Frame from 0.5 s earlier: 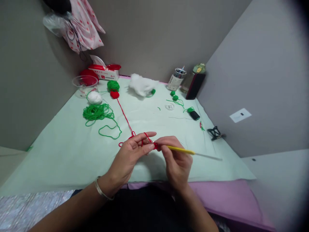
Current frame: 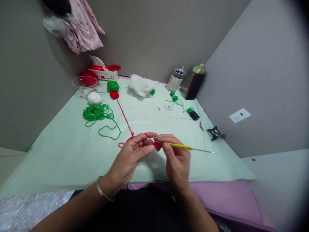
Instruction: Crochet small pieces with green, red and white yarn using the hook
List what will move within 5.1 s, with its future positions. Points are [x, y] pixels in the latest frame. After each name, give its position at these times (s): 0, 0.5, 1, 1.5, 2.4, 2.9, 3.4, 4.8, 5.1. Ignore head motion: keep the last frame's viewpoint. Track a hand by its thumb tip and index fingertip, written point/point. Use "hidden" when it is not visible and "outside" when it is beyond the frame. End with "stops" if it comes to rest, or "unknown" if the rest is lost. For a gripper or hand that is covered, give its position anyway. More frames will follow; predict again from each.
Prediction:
yellow-handled crochet hook: [181, 146] [190, 149] [184, 147] [175, 166] [188, 147] [188, 148] [177, 161] [182, 152] [179, 163]
small red crochet piece: [156, 146] [151, 141] [157, 145] [154, 149] [153, 144] [153, 144] [155, 147] stops
left hand: [156, 143]/[157, 134] [152, 141]/[154, 134] [157, 143]/[157, 132] [154, 143]/[156, 133] [152, 140]/[153, 133] [154, 141]/[153, 134] [157, 145]/[146, 125] [157, 145]/[157, 135] [156, 142]/[157, 135]
right hand: [166, 141]/[161, 140] [169, 143]/[164, 141] [166, 143]/[161, 142] [160, 150]/[154, 145] [171, 143]/[165, 143] [170, 143]/[165, 142] [160, 147]/[154, 144] stops

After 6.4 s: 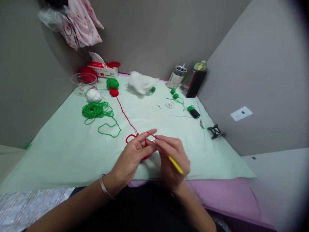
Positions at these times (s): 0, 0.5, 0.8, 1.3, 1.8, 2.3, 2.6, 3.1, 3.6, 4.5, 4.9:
yellow-handled crochet hook: [175, 164] [177, 166] [192, 146] [166, 170] [188, 142] [188, 141] [187, 143] [183, 144] [184, 141] [184, 145] [169, 171]
small red crochet piece: [153, 142] [155, 144] [155, 142] [155, 143] [156, 144] [156, 144] [156, 147] [158, 146] [155, 148] [158, 146] [155, 146]
right hand: [160, 146]/[155, 141] [160, 150]/[153, 145] [170, 143]/[164, 141] [157, 150]/[152, 143] [174, 139]/[168, 140] [176, 137]/[171, 139] [174, 140]/[168, 141] [167, 141]/[161, 141] [172, 139]/[167, 139] [167, 141]/[161, 140] [157, 147]/[153, 144]

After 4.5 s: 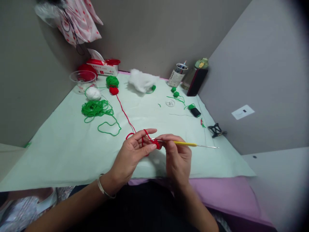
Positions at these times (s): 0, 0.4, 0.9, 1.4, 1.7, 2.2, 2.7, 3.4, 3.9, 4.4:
yellow-handled crochet hook: [184, 144] [169, 170] [184, 145] [172, 153] [177, 158] [186, 148] [196, 141] [179, 135] [186, 159] [177, 158]
small red crochet piece: [158, 144] [154, 145] [150, 145] [152, 147] [158, 144] [167, 149] [176, 146] [153, 146] [154, 142] [154, 146]
loose red yarn tangle: [131, 137] [131, 137] [131, 137] [131, 137] [131, 137] [131, 137] [110, 118] [115, 142] stops
left hand: [158, 143]/[156, 131] [157, 144]/[156, 131] [151, 142]/[154, 131] [155, 151]/[151, 128] [157, 144]/[162, 135] [164, 145]/[170, 130] [169, 146]/[176, 129] [151, 140]/[153, 129] [154, 140]/[155, 129] [156, 140]/[155, 129]
right hand: [167, 139]/[161, 139] [157, 146]/[153, 143] [171, 141]/[169, 140] [154, 143]/[151, 143] [160, 141]/[157, 140] [178, 143]/[176, 144] [183, 139]/[180, 139] [167, 137]/[161, 140] [163, 147]/[158, 142] [158, 146]/[151, 142]

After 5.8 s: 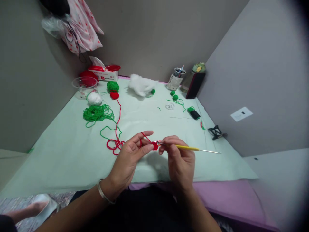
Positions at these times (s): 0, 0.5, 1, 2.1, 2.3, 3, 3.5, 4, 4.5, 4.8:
yellow-handled crochet hook: [186, 148] [191, 159] [185, 145] [188, 139] [188, 139] [187, 135] [187, 133] [194, 140] [190, 143] [188, 147]
small red crochet piece: [154, 146] [155, 144] [162, 153] [175, 155] [176, 154] [174, 153] [164, 140] [166, 141] [161, 145] [157, 144]
left hand: [155, 143]/[153, 132] [156, 143]/[154, 133] [163, 151]/[152, 127] [141, 132]/[141, 131] [145, 137]/[142, 141] unknown
right hand: [169, 143]/[165, 142] [169, 147]/[163, 145] [177, 145]/[169, 146] [187, 138]/[179, 145] [189, 138]/[179, 144] [184, 136]/[175, 143] [178, 130]/[170, 131] [182, 134]/[173, 135] [177, 138]/[169, 139] [172, 142]/[165, 140]

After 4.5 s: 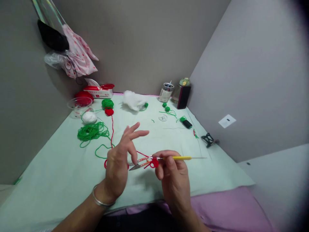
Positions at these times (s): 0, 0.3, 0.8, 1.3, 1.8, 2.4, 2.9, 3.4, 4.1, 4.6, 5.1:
yellow-handled crochet hook: [180, 158] [179, 162] [178, 160] [177, 161] [184, 162] [178, 155] [170, 158] [164, 155] [164, 155] [162, 157] [165, 158]
small red crochet piece: [154, 162] [151, 161] [153, 159] [152, 159] [146, 158] [154, 161] [152, 165] [154, 163] [155, 161] [149, 164] [150, 162]
left hand: [130, 139]/[142, 162] [154, 159]/[152, 139] [156, 159]/[148, 139] [153, 156]/[147, 137] [149, 154]/[151, 144] [154, 160]/[151, 144] [153, 162]/[151, 146] [152, 161]/[152, 147] [150, 161]/[152, 149] [148, 158]/[146, 145] [144, 156]/[143, 147]
right hand: [168, 154]/[161, 155] [164, 157]/[158, 157] [161, 154]/[155, 154] [162, 155]/[156, 154] [165, 156]/[160, 155] [165, 152]/[160, 152] [151, 162]/[152, 160] [155, 158]/[158, 156] [159, 158]/[160, 153] [149, 165]/[152, 160] [151, 161]/[154, 158]

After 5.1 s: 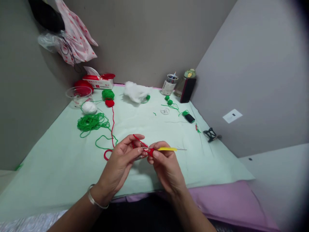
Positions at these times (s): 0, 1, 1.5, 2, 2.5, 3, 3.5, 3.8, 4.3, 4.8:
yellow-handled crochet hook: [167, 149] [171, 153] [170, 156] [170, 154] [173, 155] [175, 154] [175, 157] [176, 153] [182, 157] [181, 156]
left hand: [145, 147]/[143, 138] [146, 147]/[145, 136] [148, 150]/[146, 136] [148, 150]/[147, 138] [148, 149]/[146, 138] [148, 149]/[146, 135] [150, 148]/[149, 138] [149, 148]/[149, 144] [147, 146]/[147, 145] [147, 146]/[147, 147]
right hand: [152, 152]/[155, 149] [151, 148]/[155, 148] [149, 152]/[151, 151] [149, 151]/[156, 151] [154, 149]/[154, 146] [158, 149]/[155, 148] [157, 151]/[152, 149] [160, 147]/[155, 146] [164, 151]/[157, 151] [163, 150]/[157, 151]

